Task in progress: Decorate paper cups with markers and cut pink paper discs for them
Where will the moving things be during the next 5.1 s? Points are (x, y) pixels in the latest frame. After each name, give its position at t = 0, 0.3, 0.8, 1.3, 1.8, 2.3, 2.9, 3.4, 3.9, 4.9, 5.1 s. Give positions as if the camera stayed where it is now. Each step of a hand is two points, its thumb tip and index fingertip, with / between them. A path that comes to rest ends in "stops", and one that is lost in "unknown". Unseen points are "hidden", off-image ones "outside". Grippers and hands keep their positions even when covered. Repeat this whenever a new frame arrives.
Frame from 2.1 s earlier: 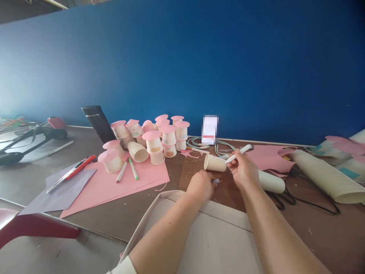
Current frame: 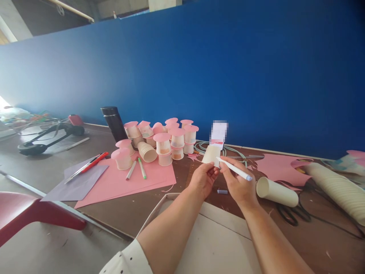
white marker with lavender end: (234, 168) (233, 167) (234, 168) (235, 166) (237, 166) (237, 166) (237, 166) (236, 166) (236, 166) (235, 167) (242, 166)
left hand: (213, 163)/(213, 163) (213, 162)/(214, 162) (214, 163)/(216, 162) (219, 162)/(219, 164) (222, 164)/(222, 167) (222, 164)/(221, 168) (222, 164)/(221, 169) (221, 164)/(221, 168) (221, 162)/(222, 165) (212, 160)/(217, 160) (209, 160)/(213, 160)

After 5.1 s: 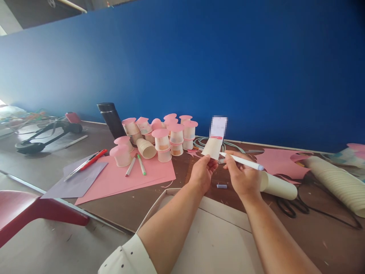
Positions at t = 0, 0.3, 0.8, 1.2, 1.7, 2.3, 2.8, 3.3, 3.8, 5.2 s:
white marker with lavender end: (242, 161) (244, 160) (238, 161) (238, 161) (238, 161) (238, 161) (239, 160) (239, 160) (238, 160) (234, 161)
plain white paper cup: (212, 148) (212, 149) (215, 150) (216, 151) (216, 150) (217, 151) (216, 152) (215, 152) (215, 151) (218, 155)
left hand: (209, 155)/(212, 156) (209, 156)/(210, 157) (212, 157)/(213, 157) (212, 157)/(214, 157) (213, 157)/(215, 157) (212, 157)/(215, 157) (211, 157)/(213, 157) (210, 157)/(213, 156) (210, 157)/(213, 156) (217, 161)/(216, 156)

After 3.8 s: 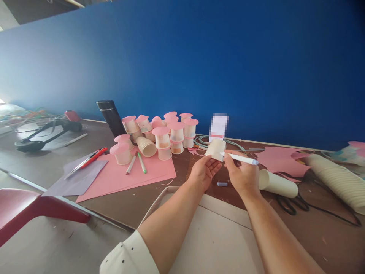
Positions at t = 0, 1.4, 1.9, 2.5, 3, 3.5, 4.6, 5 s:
white marker with lavender end: (239, 158) (234, 159) (233, 160) stops
left hand: (211, 155)/(214, 154) (217, 159)/(216, 154) (214, 158)/(212, 153) (212, 159)/(208, 157) stops
right hand: (227, 154)/(225, 152) (223, 156)/(221, 154) (221, 157)/(219, 153) stops

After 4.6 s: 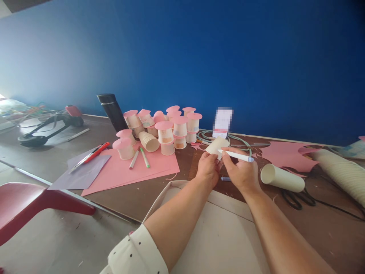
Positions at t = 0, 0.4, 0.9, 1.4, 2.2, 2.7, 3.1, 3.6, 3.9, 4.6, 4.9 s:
white marker with lavender end: (236, 155) (237, 155) (236, 155) (236, 155) (235, 155) (238, 155) (239, 154) (240, 154) (242, 153) stops

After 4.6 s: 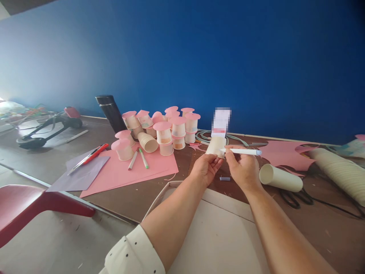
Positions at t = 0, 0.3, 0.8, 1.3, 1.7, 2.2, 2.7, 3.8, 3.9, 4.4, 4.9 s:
left hand: (216, 156)/(215, 153) (216, 156)/(215, 152) (216, 156)/(215, 152) (216, 156)/(215, 153) (215, 155)/(214, 152) (217, 153)/(217, 152) (225, 156)/(224, 153) (220, 154)/(219, 149) stops
right hand: (227, 150)/(226, 148) (228, 150)/(226, 148) (229, 150)/(227, 148) (231, 150)/(229, 148) (230, 149)/(229, 148) (237, 143)/(234, 143) (232, 145)/(232, 144) (226, 151)/(223, 149) (226, 151)/(223, 149) (227, 151)/(225, 149) (230, 150)/(227, 148)

